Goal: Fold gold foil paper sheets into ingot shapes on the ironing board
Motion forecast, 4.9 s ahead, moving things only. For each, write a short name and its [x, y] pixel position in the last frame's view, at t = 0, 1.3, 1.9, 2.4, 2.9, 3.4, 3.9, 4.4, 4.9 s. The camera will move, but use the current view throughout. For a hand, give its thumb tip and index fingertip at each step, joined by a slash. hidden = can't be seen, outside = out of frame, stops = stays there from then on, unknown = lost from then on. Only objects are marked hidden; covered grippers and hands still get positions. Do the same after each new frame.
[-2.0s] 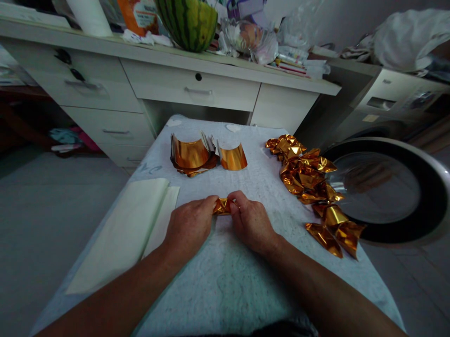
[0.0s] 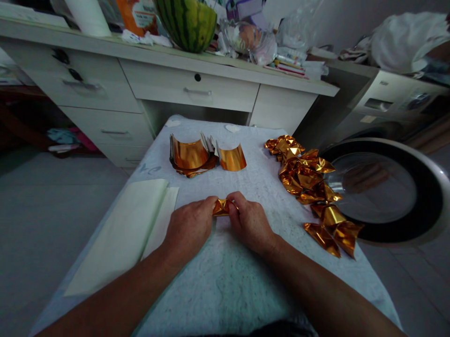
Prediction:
folded gold foil ingot: [221, 207] [236, 178] [290, 159] [292, 148] hidden hidden hidden hidden hidden
gold foil paper sheet: [232, 158] [232, 158] [232, 158] [232, 158] [232, 158] [231, 158] [237, 159] [243, 166] [231, 191]
left hand: [209, 209]/[215, 208] [215, 197]/[212, 182] [216, 206]/[216, 190] [216, 208]/[217, 194] [217, 209]/[221, 203] [216, 209]/[221, 206] [216, 209]/[221, 208] [213, 199]/[214, 192] [209, 201]/[204, 181]
right hand: [231, 206]/[226, 204] [252, 188]/[245, 188] [287, 169]/[295, 154] [278, 173]/[287, 156] [249, 190]/[243, 188] [242, 165]/[244, 166] [253, 163]/[251, 171] [260, 171]/[264, 173] [251, 180]/[252, 181]

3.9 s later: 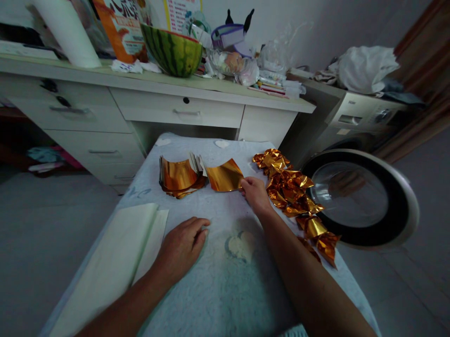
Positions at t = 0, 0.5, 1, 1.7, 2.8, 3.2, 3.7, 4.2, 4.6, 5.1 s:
gold foil paper sheet: [225, 177] [230, 187] [219, 213] [219, 213] [224, 224] [227, 235] [217, 237] [212, 229] stops
left hand: [206, 230]/[211, 227] [201, 221]/[203, 212] [199, 223]/[193, 202] [202, 225]/[206, 219] [204, 232]/[208, 206] [203, 247]/[222, 232] [215, 251]/[218, 249] [200, 228]/[197, 234] [199, 228]/[197, 224] [201, 228]/[202, 229]
right hand: [241, 180]/[239, 187] [246, 191]/[250, 191] [238, 200]/[239, 199] [239, 197]/[241, 198] [237, 219]/[232, 213] [233, 230]/[225, 228] [234, 231]/[229, 235] [220, 216]/[221, 215] [220, 217]/[217, 206] [221, 218]/[220, 214]

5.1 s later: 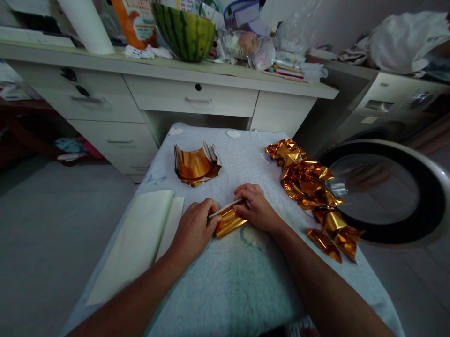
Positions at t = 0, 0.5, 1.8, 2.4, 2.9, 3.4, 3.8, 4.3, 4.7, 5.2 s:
gold foil paper sheet: [229, 219] [230, 215] [229, 213] [228, 213] [228, 216] [227, 216] [227, 216] [227, 216] [222, 217] [216, 219]
left hand: [216, 216]/[217, 217] [220, 212]/[219, 212] [216, 209]/[217, 213] [215, 208]/[216, 213] [211, 213]/[214, 216] [211, 212]/[212, 216] [210, 211]/[211, 211] [212, 211]/[216, 211] [212, 213]/[217, 212] [209, 211]/[216, 210]
right hand: [235, 207]/[235, 203] [237, 201]/[238, 203] [238, 200]/[240, 202] [238, 199]/[240, 203] [237, 201]/[238, 204] [236, 201]/[237, 204] [237, 203]/[237, 205] [239, 201]/[239, 199] [233, 210]/[225, 211] [217, 227]/[214, 228]

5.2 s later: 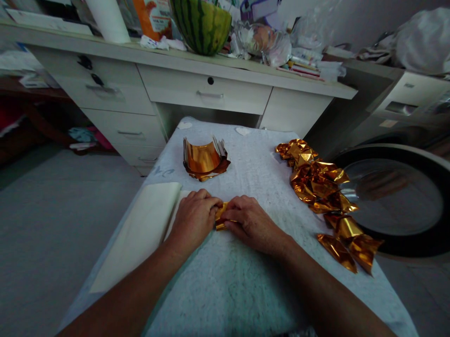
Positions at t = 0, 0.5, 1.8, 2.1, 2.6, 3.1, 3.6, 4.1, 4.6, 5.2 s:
gold foil paper sheet: [222, 215] [230, 210] [230, 213] [229, 212] [230, 212] [229, 214] [229, 214] [226, 216] [227, 214] [234, 215]
left hand: [215, 207]/[223, 206] [214, 205]/[222, 206] [212, 207]/[215, 205] [214, 207]/[222, 211] [218, 217]/[221, 210] [217, 224]/[220, 210] [223, 225]/[228, 224] [204, 248]/[222, 231] [205, 250]/[219, 237] [207, 248]/[219, 239]
right hand: [224, 223]/[220, 224] [226, 249]/[220, 229] [222, 261]/[218, 227] [222, 261]/[218, 227] [225, 259]/[222, 226] [234, 229]/[229, 227] [235, 225]/[226, 212] [229, 222]/[226, 207] [222, 227]/[226, 206] [251, 222]/[248, 194]

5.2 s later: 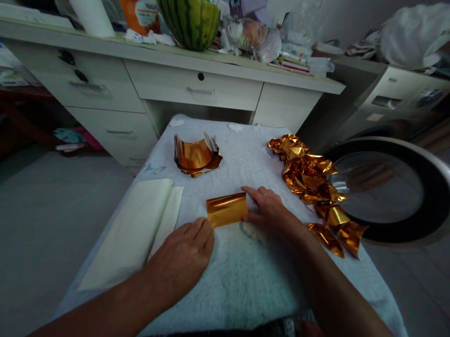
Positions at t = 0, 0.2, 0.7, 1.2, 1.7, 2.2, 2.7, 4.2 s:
left hand: [200, 242]/[212, 234] [210, 234]/[214, 235] [223, 224]/[224, 221] [223, 222]/[226, 219] [223, 222]/[226, 218] [219, 222]/[227, 214] [220, 221]/[223, 225] [217, 209]/[223, 210]
right hand: [245, 216]/[241, 189] [247, 215]/[243, 187] [249, 207]/[251, 203] [238, 205]/[231, 197] [238, 206]/[230, 205] [244, 198]/[237, 189] [235, 217]/[234, 210] [242, 213]/[240, 213]

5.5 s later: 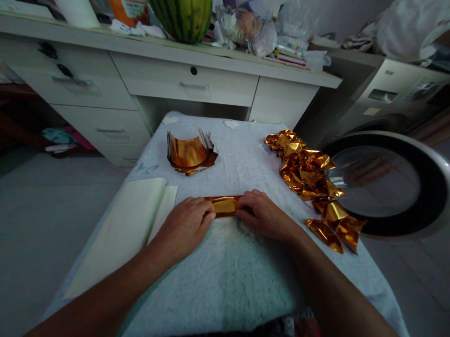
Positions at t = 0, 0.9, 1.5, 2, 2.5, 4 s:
left hand: [213, 212]/[212, 221] [209, 211]/[206, 220] [205, 214]/[203, 222] [205, 211]/[203, 220] [204, 213]/[201, 220] [207, 210]/[205, 219]

